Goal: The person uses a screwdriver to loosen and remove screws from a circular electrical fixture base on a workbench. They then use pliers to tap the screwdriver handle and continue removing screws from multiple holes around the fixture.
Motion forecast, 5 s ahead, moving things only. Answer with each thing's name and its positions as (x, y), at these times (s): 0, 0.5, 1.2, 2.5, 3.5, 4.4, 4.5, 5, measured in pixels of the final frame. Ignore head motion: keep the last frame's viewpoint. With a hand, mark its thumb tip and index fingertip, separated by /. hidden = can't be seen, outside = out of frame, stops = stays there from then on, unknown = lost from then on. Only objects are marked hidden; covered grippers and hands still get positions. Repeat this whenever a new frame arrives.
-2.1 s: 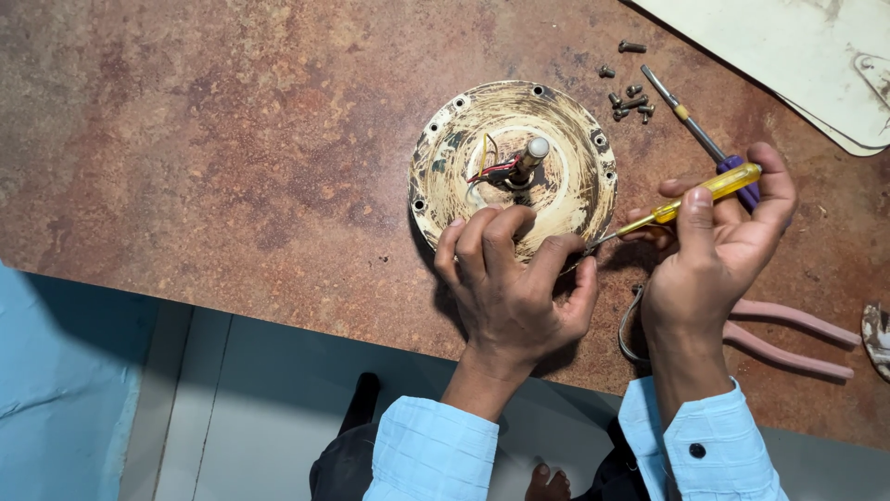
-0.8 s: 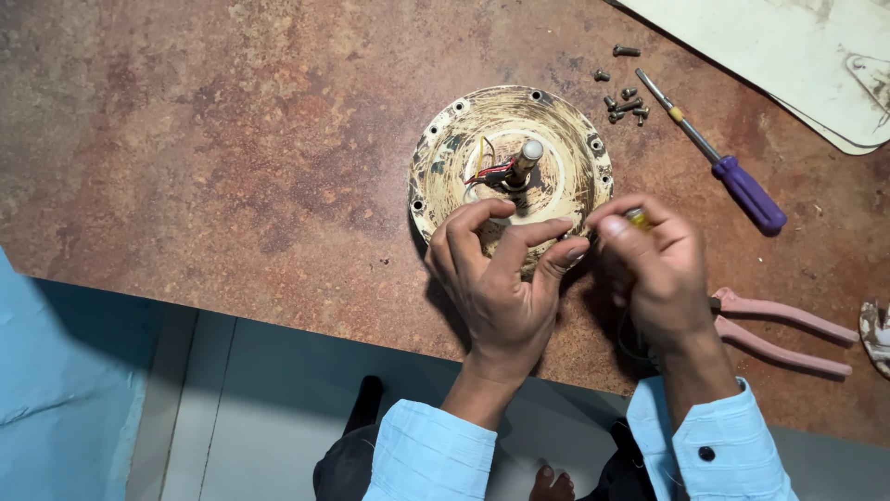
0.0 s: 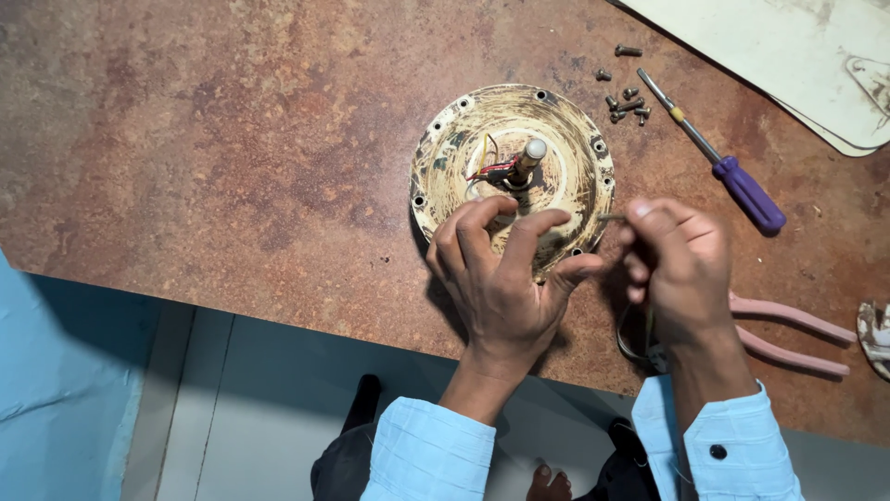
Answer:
yellow-handled screwdriver: (649, 299) (686, 227) (664, 208) (649, 211) (746, 246) (705, 197) (700, 249) (673, 245)
white capacitor with wires: (656, 358) (656, 358) (656, 358) hidden (691, 252) (560, 57) stops
round cream motor housing: (513, 184) (513, 184) (516, 186) (492, 173) (487, 175) (485, 170) (485, 172) (501, 169)
long metal screw: (612, 217) (647, 131) stops
left hand: (602, 269)/(555, 222) (592, 257)/(552, 224) (578, 262)/(555, 227) (560, 246)/(525, 213) (556, 251)/(519, 211) (540, 262)/(537, 222) (535, 264)/(534, 220) (541, 259)/(539, 220)
right hand: (640, 209)/(628, 231) (654, 200)/(640, 217) (652, 202)/(637, 198) (668, 195)/(689, 182) (691, 288)/(698, 237) (769, 144)/(716, 189) (773, 210)/(709, 232) (721, 245)/(686, 242)

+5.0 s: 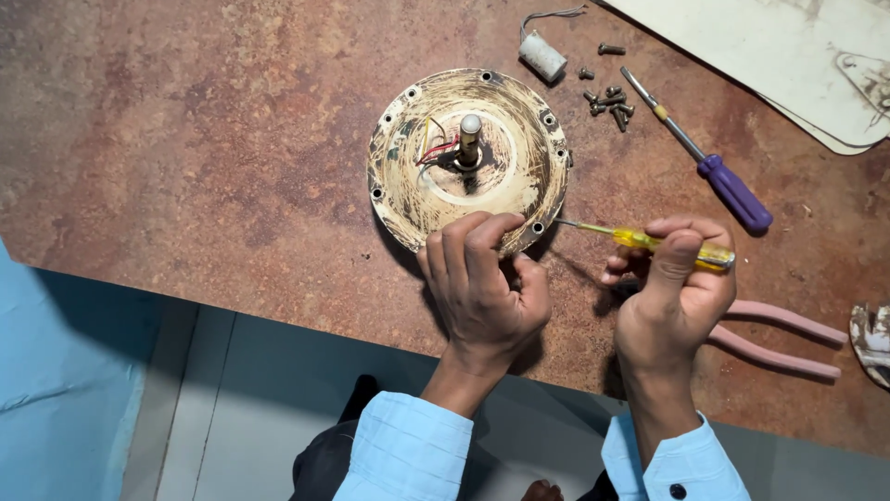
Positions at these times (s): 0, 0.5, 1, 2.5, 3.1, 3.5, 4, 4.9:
yellow-handled screwdriver: (642, 241) (641, 233) (625, 242) (571, 246) (576, 251) (581, 249) (576, 252) (572, 250)
pink-handled pliers: (744, 328) (744, 328) (744, 328) (679, 286) (682, 362) (689, 364) (702, 366) (668, 341)
left hand: (514, 254)/(508, 216) (521, 253)/(516, 221) (554, 246)/(535, 236) (550, 251)/(546, 233) (545, 252)/(551, 231) (552, 254)/(554, 237) (550, 255)/(549, 235) (542, 252)/(547, 233)
right hand: (685, 240)/(658, 238) (684, 230)/(657, 236) (654, 232)/(644, 248) (654, 295)/(683, 284) (635, 395)/(698, 331) (629, 394)/(675, 342) (747, 436)/(661, 305) (605, 397)/(712, 292)

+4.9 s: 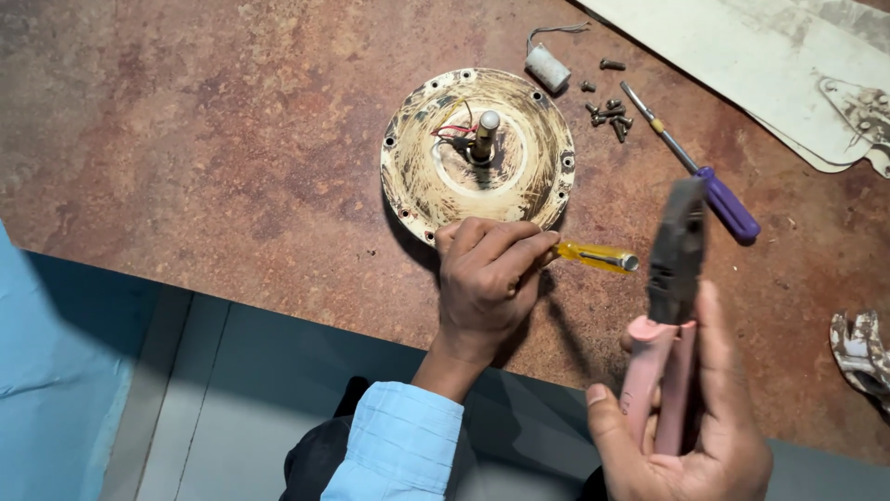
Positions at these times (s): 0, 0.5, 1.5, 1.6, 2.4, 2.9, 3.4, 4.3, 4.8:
pink-handled pliers: (663, 334) (659, 337) (647, 333) (663, 334) (671, 337) (656, 343) (658, 345) (704, 360) (653, 354)
right hand: (602, 390)/(704, 291) (597, 396)/(700, 295) (602, 398)/(676, 293) (607, 407)/(674, 289) (692, 427)/(658, 327) (645, 433)/(691, 323) (652, 431)/(700, 330) (650, 442)/(718, 340) (633, 428)/(680, 325)

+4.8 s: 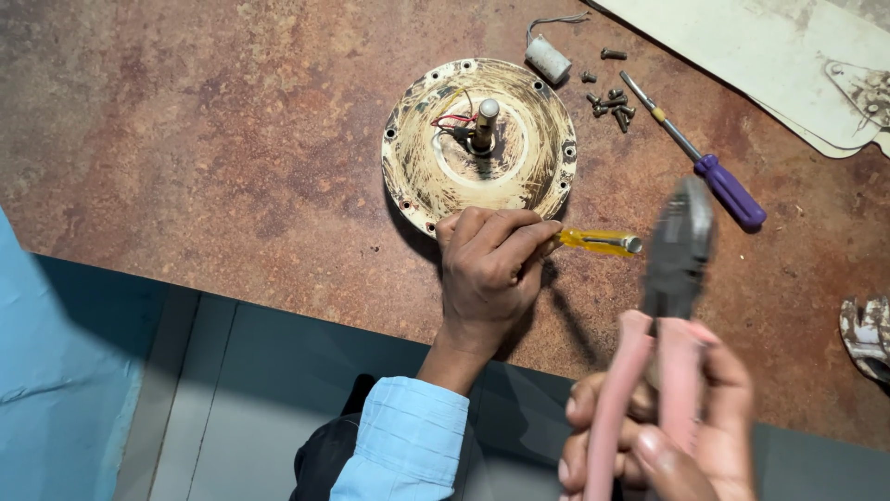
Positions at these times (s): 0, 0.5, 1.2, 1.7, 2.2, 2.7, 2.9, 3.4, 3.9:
yellow-handled screwdriver: (576, 239) (574, 241) (575, 239) (577, 236) (577, 231) (581, 218) (583, 217) (588, 215) (593, 218)
pink-handled pliers: (659, 340) (681, 325) (690, 315) (669, 284) (664, 263) (666, 262) (662, 260) (627, 240) (627, 240)
left hand: (551, 238)/(553, 224) (553, 239)/(552, 224) (550, 241)/(552, 224) (555, 240)/(552, 223) (552, 243)/(555, 220) (544, 246)/(553, 211) (541, 248)/(554, 210) (546, 247)/(554, 195) (535, 255)/(480, 191)
right hand: (639, 414)/(687, 310) (660, 417)/(712, 308) (618, 373)/(715, 304) (625, 336)/(711, 267) (629, 305)/(702, 251) (634, 299)/(698, 255) (633, 295)/(695, 248) (707, 235)/(642, 188) (607, 200)/(627, 193)

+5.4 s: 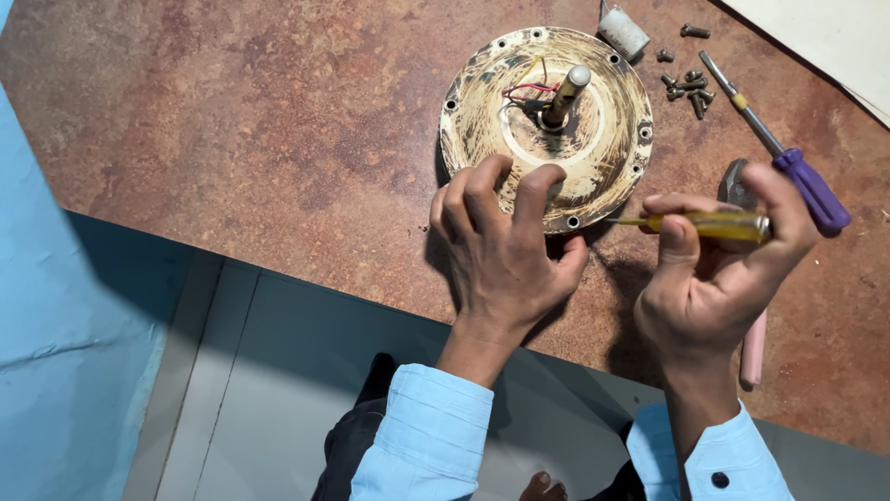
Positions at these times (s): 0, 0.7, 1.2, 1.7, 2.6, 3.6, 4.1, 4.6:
yellow-handled screwdriver: (688, 224) (667, 236) (645, 284) (691, 254) (684, 251) (660, 256) (643, 268) (646, 254)
pink-handled pliers: (741, 257) (741, 257) (741, 257) (741, 257) (741, 257) (741, 257) (741, 257) (771, 352)
left hand: (576, 233)/(555, 171) (568, 232)/(570, 179) (570, 235)/(568, 182) (593, 212)/(596, 198) (588, 215)/(592, 203) (617, 240)/(626, 218) (615, 241)/(623, 224) (617, 240)/(618, 221)
right hand: (665, 216)/(745, 191) (642, 225)/(705, 230) (625, 271)/(679, 285) (677, 237)/(726, 263) (660, 235)/(719, 252) (692, 308)/(730, 247) (690, 316)/(736, 275) (744, 380)/(700, 287)

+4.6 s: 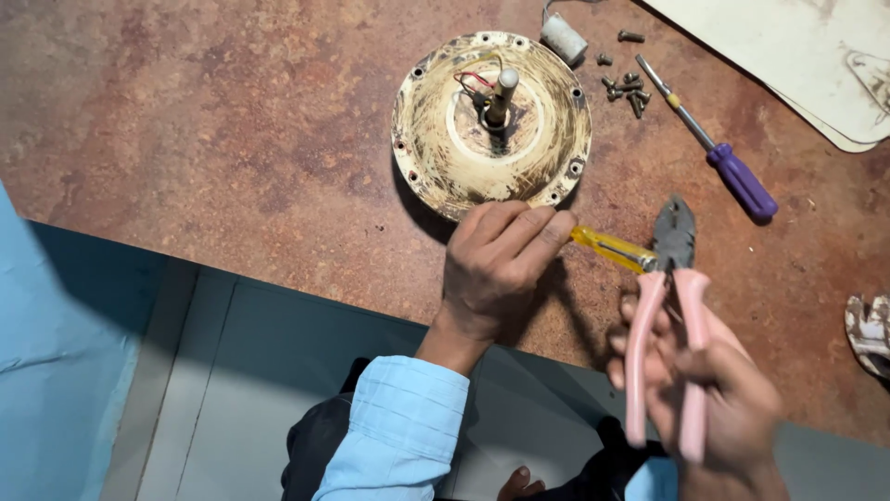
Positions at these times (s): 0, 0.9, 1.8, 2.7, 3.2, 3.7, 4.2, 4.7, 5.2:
pink-handled pliers: (669, 306) (638, 352) (625, 346) (657, 312) (652, 301) (642, 295) (647, 299) (659, 298) (654, 308)
right hand: (680, 351)/(645, 271) (688, 410)/(640, 326) (590, 442)/(606, 312) (598, 342)/(719, 270) (600, 336)/(721, 264) (600, 329)/(708, 257) (610, 325)/(728, 262) (623, 329)/(750, 276) (614, 335)/(727, 272)

